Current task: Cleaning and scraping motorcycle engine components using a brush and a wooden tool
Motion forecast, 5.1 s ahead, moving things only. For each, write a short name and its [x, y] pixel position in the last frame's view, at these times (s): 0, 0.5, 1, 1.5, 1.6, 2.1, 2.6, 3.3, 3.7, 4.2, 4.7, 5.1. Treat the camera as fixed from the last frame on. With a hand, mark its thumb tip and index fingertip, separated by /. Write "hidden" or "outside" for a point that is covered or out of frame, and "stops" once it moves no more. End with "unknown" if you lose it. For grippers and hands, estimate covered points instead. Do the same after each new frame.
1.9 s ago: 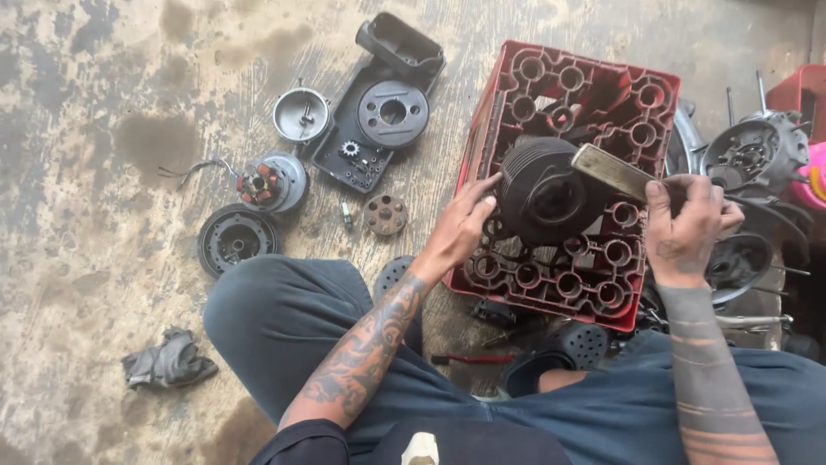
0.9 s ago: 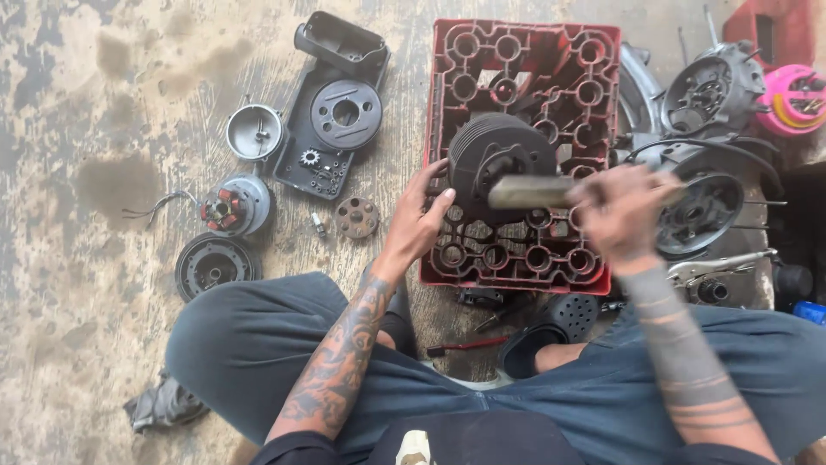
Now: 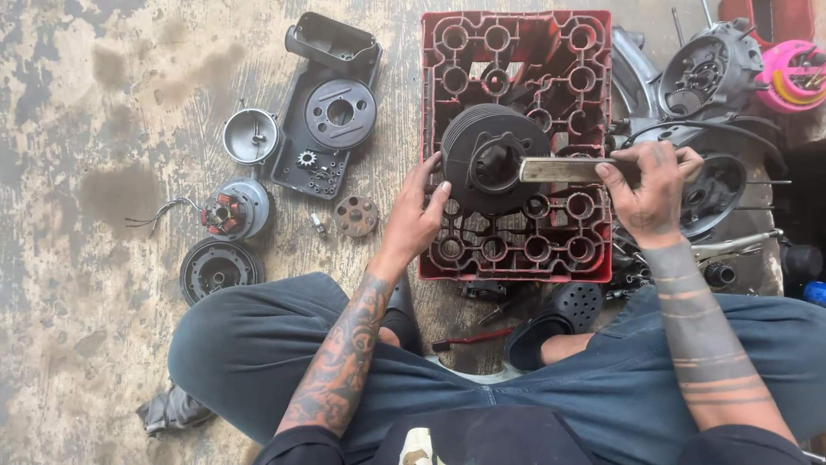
wooden-handled wire brush: [587, 171] [531, 212] [586, 169] [524, 213] [576, 181] [537, 201] [603, 145] [589, 133] [531, 142] [553, 110] [502, 151] [534, 116]
left hand: [446, 188]/[440, 154] [453, 193]/[443, 155] [450, 192]/[439, 154] [454, 188]/[441, 154] [450, 187]/[438, 155] [452, 184]/[439, 152] [453, 192]/[441, 154] [447, 188]/[436, 152] [453, 188]/[444, 152] [453, 187]/[441, 152] [468, 203]/[442, 155] [469, 196]/[440, 152]
right hand: [595, 165]/[613, 160] [533, 208]/[551, 196] [595, 163]/[617, 157] [531, 206]/[547, 192] [584, 173]/[599, 165] [542, 190]/[559, 185] [622, 137]/[630, 138] [607, 130]/[618, 124] [544, 134]/[562, 128] [564, 98]/[587, 100] [505, 136]/[526, 133] [544, 103]/[559, 101]

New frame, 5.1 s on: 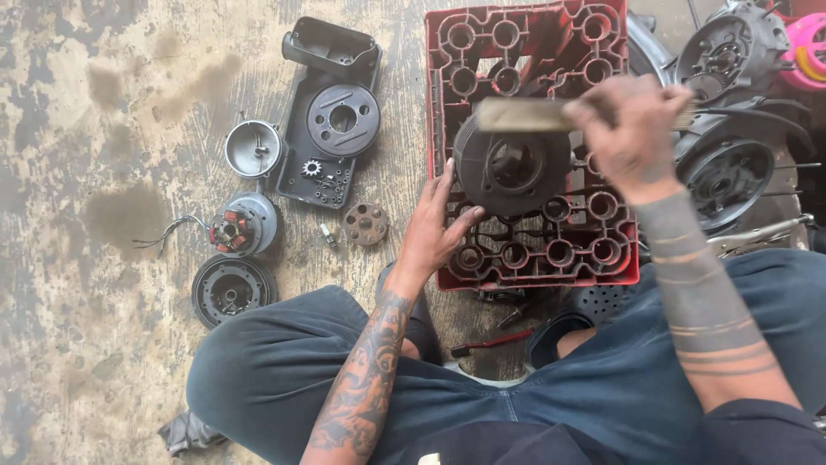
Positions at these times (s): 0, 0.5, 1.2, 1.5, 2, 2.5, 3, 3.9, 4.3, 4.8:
wooden-handled wire brush: [552, 116] [517, 186] [523, 214] [524, 219] [597, 169] [532, 218] [610, 166] [538, 206] [539, 207] [599, 153]
left hand: [485, 205]/[451, 158] [419, 177]/[432, 149] [459, 191]/[453, 153] stops
right hand: [563, 102]/[579, 99] [524, 170]/[544, 166] [533, 197]/[552, 188] [526, 208]/[543, 196] [606, 161]/[626, 153] [536, 209]/[551, 195] [623, 162]/[641, 152] [541, 197]/[562, 181] [542, 195]/[564, 182] [610, 144]/[632, 135]

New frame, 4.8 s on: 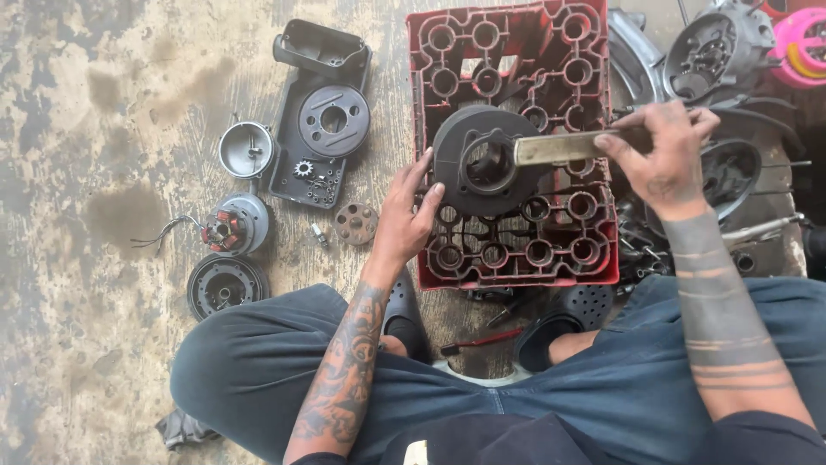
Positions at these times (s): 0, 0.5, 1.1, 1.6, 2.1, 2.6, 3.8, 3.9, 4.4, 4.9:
wooden-handled wire brush: [581, 146] [498, 197] [562, 116] [492, 197] [563, 113] [493, 181] [541, 137] [543, 138] [549, 175] [466, 249]
left hand: [440, 184]/[432, 146] [429, 183]/[430, 146] [419, 189]/[424, 149] [414, 197]/[431, 161] [418, 189]/[430, 153] [438, 199]/[428, 159] [434, 197]/[422, 151] [440, 200]/[425, 150] [463, 216]/[419, 156] [451, 189]/[441, 170]
right hand: [591, 136]/[615, 127] [501, 180]/[521, 172] [576, 114]/[605, 104] [492, 189]/[519, 176] [574, 106]/[603, 101] [500, 184]/[527, 176] [560, 141]/[573, 135] [562, 149]/[577, 143] [565, 187]/[570, 179] [461, 292]/[488, 238]

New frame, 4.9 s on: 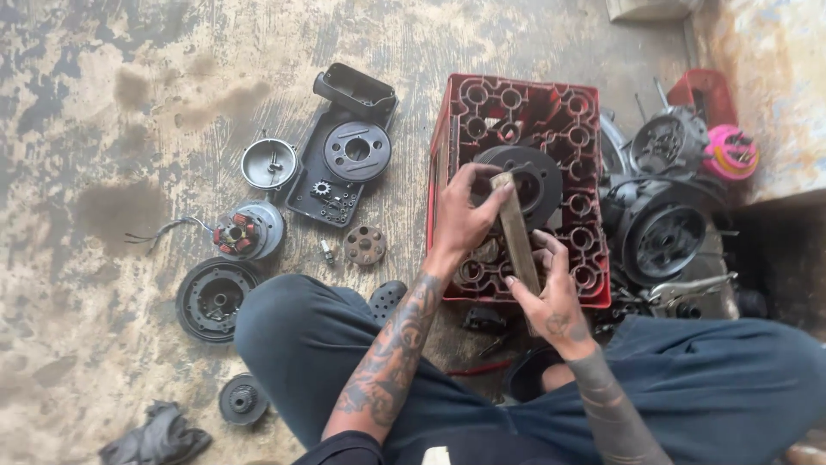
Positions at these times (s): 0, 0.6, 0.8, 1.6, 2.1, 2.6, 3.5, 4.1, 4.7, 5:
wooden-handled wire brush: [518, 243] [492, 229] [489, 192] [479, 244] [486, 264] [504, 278] [499, 350] [509, 361] [498, 358] [503, 364]
left hand: [512, 189]/[501, 174] [435, 152]/[457, 147] [423, 151]/[456, 149] [435, 145]/[461, 149] [436, 144]/[455, 146] [449, 178]/[449, 169] [478, 177]/[450, 143] [478, 184]/[448, 149] [482, 186]/[453, 149] [479, 182]/[455, 153]
right hand: [509, 282]/[537, 234] [484, 276]/[497, 239] [475, 244]/[494, 207] [467, 298]/[485, 261] [475, 314]/[491, 276] [495, 336]/[516, 289] [487, 413]/[507, 364] [495, 424]/[523, 377] [489, 429]/[513, 381] [492, 430]/[516, 383]

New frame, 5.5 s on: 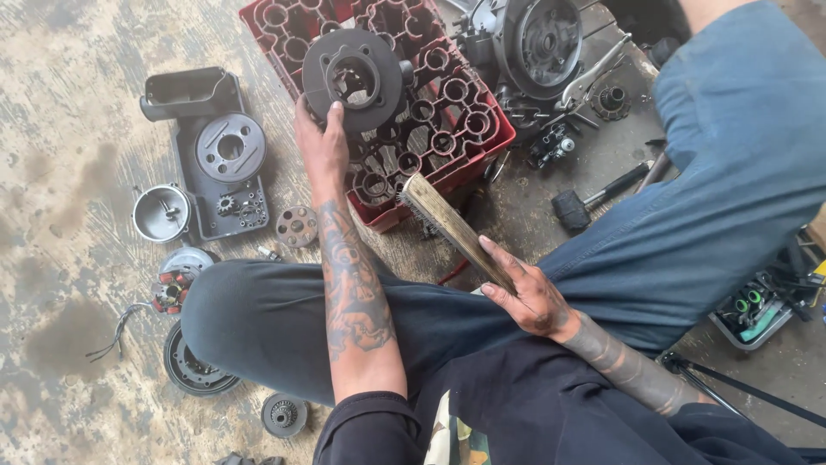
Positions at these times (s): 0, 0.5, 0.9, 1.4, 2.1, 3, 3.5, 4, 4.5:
wooden-handled wire brush: [460, 234] [451, 237] [453, 236] [456, 232] [352, 83] [366, 91] [379, 70] [373, 100] [395, 73]
left hand: [337, 102]/[306, 94] [341, 111]/[309, 99] [341, 115]/[308, 100] [340, 115]/[312, 98] [337, 128]/[304, 115] [315, 104]/[299, 87] [294, 118]/[288, 84] [298, 114]/[297, 83] [309, 112]/[297, 80]
right hand: [486, 288]/[479, 242] [483, 288]/[474, 241] [485, 287]/[476, 240] [487, 285]/[477, 237] [392, 122]/[375, 84] [415, 94]/[377, 66] [400, 76]/[389, 45] [392, 99]/[398, 78] [412, 79]/[420, 45]

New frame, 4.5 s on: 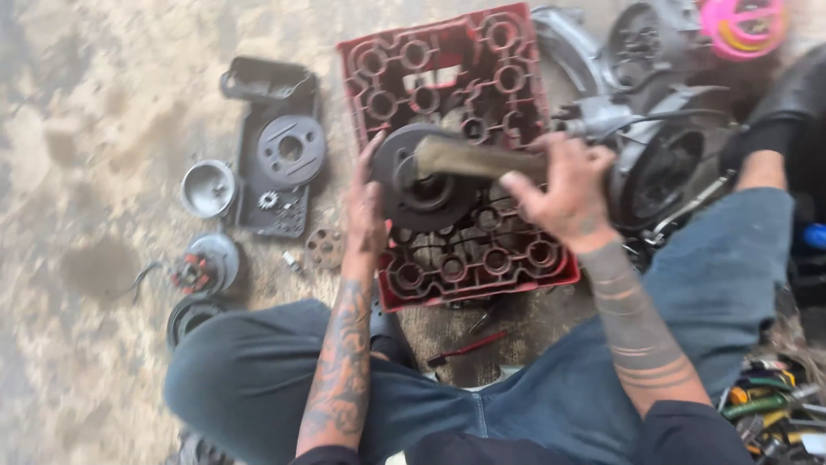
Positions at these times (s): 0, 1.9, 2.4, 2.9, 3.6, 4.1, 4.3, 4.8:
wooden-handled wire brush: [490, 163] hidden hidden [546, 224] [459, 189] [466, 176] [481, 158] [452, 184]
left hand: [385, 183]/[387, 136] [280, 190]/[315, 141] [291, 170]/[323, 124] [336, 171]/[346, 157] [369, 288]/[362, 252] [402, 144]/[389, 111] [422, 153]/[385, 95] [425, 154]/[416, 132]

